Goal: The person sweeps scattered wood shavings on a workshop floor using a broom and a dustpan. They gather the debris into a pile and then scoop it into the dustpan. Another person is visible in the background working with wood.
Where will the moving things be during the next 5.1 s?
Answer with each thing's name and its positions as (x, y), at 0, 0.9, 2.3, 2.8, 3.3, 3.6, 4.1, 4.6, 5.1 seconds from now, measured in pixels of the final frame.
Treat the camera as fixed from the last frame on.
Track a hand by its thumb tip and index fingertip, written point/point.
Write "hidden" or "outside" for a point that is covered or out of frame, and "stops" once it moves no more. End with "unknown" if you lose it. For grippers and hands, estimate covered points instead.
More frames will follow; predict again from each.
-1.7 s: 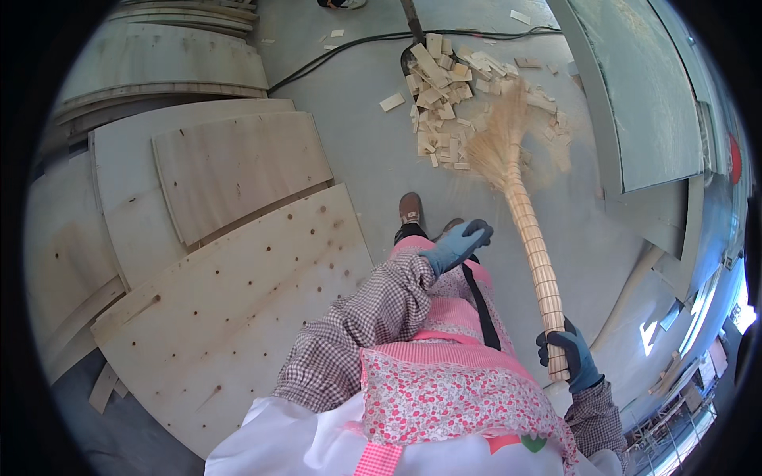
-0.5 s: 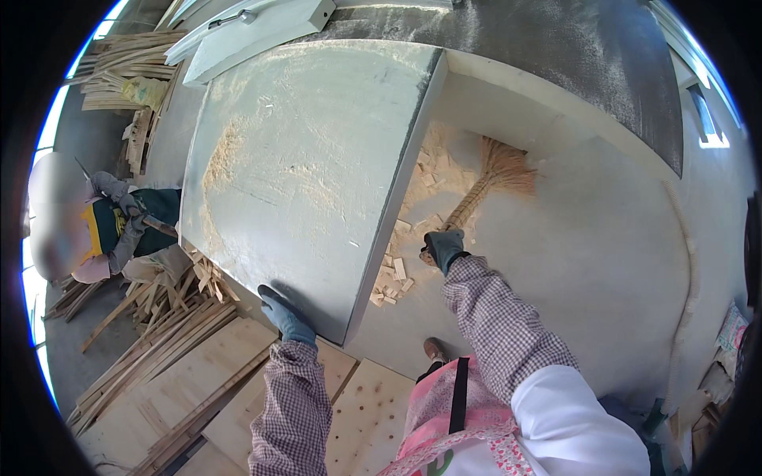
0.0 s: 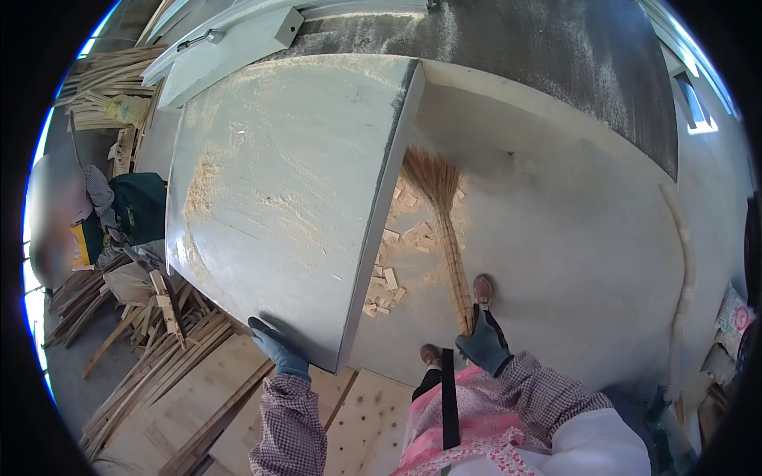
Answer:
straw hand broom: (445, 226) (425, 257) (439, 188) (414, 243) (425, 268) (471, 257) (367, 329) (460, 363) (346, 361)
left hand: (251, 320)/(258, 316) (244, 321)/(256, 309) (250, 313)/(255, 311) (251, 322)/(260, 318) (256, 320)/(265, 320) (257, 312)/(266, 311) (253, 361)/(277, 339) outside/(395, 475) (380, 475)/(386, 469)
right hand: (464, 335)/(479, 306) (464, 351)/(470, 313) (448, 258)/(460, 229) (435, 282)/(437, 246) (449, 299)/(447, 267) (498, 325)/(502, 301) (413, 372)/(417, 369) (498, 396)/(499, 395) (386, 377)/(382, 376)

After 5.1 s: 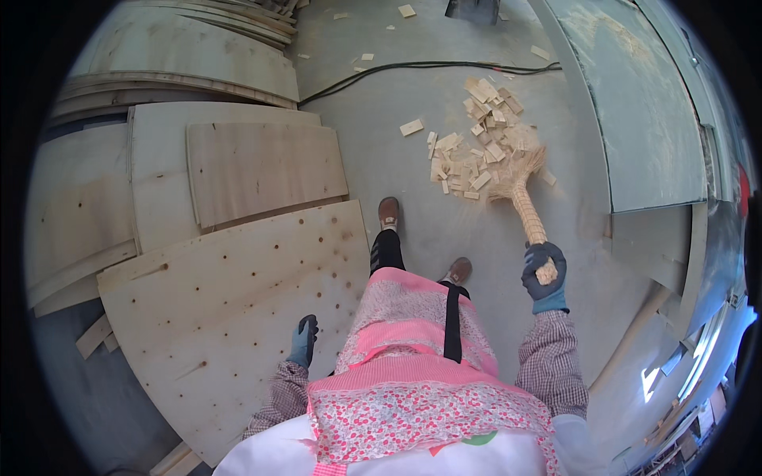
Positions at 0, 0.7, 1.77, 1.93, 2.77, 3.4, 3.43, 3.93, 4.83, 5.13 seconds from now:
straw hand broom: (522, 200) (422, 167) (416, 137) (443, 131) (333, 67) (311, 58) (311, 58) (327, 46) (361, 66) (362, 55)
left hand: (312, 319)/(314, 317) (236, 272)/(235, 273) (242, 271)/(239, 271) (249, 252)/(250, 253) (346, 70)/(360, 83) (310, 47)/(328, 55) (311, 47)/(328, 57) (324, 33)/(337, 45) (355, 57)/(376, 63) (358, 45)/(374, 53)
right hand: (548, 247)/(539, 243) (449, 196)/(433, 190) (458, 176)/(455, 187) (473, 188)/(475, 195) (533, 145)/(551, 134) (630, 167)/(637, 187) stops

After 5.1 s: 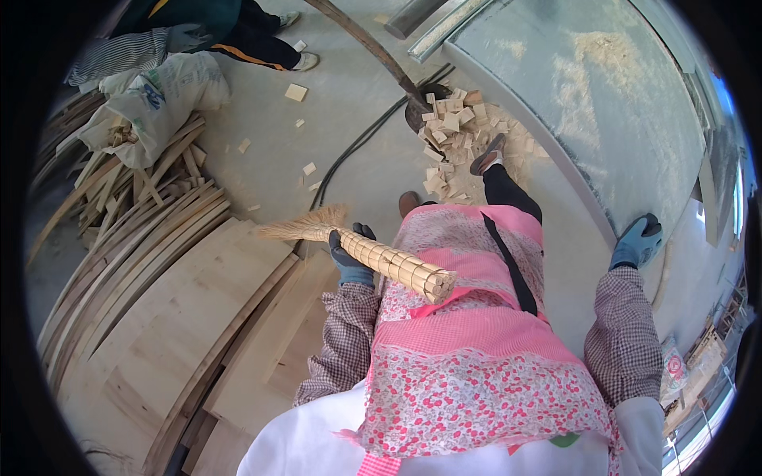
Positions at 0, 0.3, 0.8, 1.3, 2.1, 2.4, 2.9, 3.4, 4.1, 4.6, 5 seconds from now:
straw hand broom: (343, 240) (326, 249) (322, 253) (339, 239) (318, 257) (325, 262) (344, 269) (434, 307) (497, 266) (473, 303) (506, 281)
left hand: (329, 232)/(350, 227) (313, 239)/(336, 234) (309, 244)/(330, 242) (332, 228)/(357, 223) (304, 247)/(326, 241) (311, 254)/(334, 247) (340, 258)/(364, 259) (432, 291)/(445, 294) (330, 343)/(335, 338) (334, 331)/(338, 325) (325, 324)/(330, 317)
right hand: (645, 218)/(649, 220) (641, 216)/(650, 219) (643, 218)/(649, 218) (642, 218)/(650, 218) (643, 216)/(649, 217) (641, 215)/(647, 215) (608, 288)/(616, 270) (478, 403)/(472, 386) (517, 298)/(515, 288) (509, 362)/(508, 343) (523, 352)/(528, 331)

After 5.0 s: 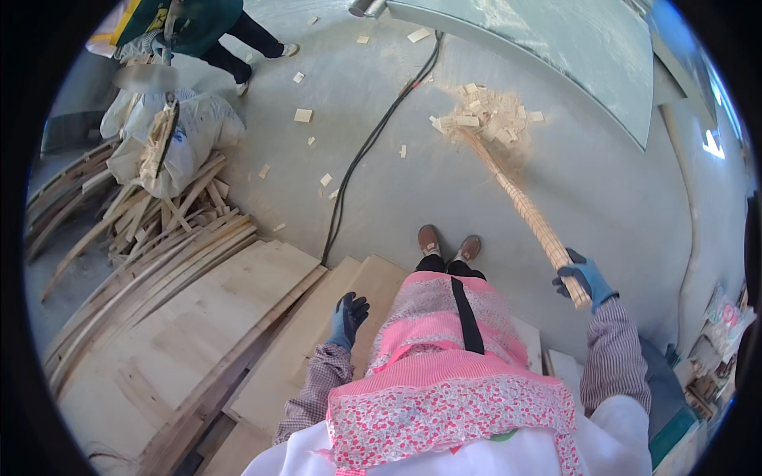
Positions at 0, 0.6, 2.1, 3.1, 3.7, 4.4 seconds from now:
straw hand broom: (519, 200) (577, 154) (658, 103) (665, 128) (704, 256) (714, 292)
left hand: (348, 295)/(354, 293) (373, 347)/(377, 345) (395, 316)/(396, 310) (422, 343)/(424, 337) (482, 376)/(480, 370) (478, 378)/(477, 372)
right hand: (563, 271)/(562, 252) (576, 157)/(574, 163) (643, 245)/(666, 202) (685, 258)/(682, 195) (714, 327)/(723, 278) (705, 379)/(723, 338)

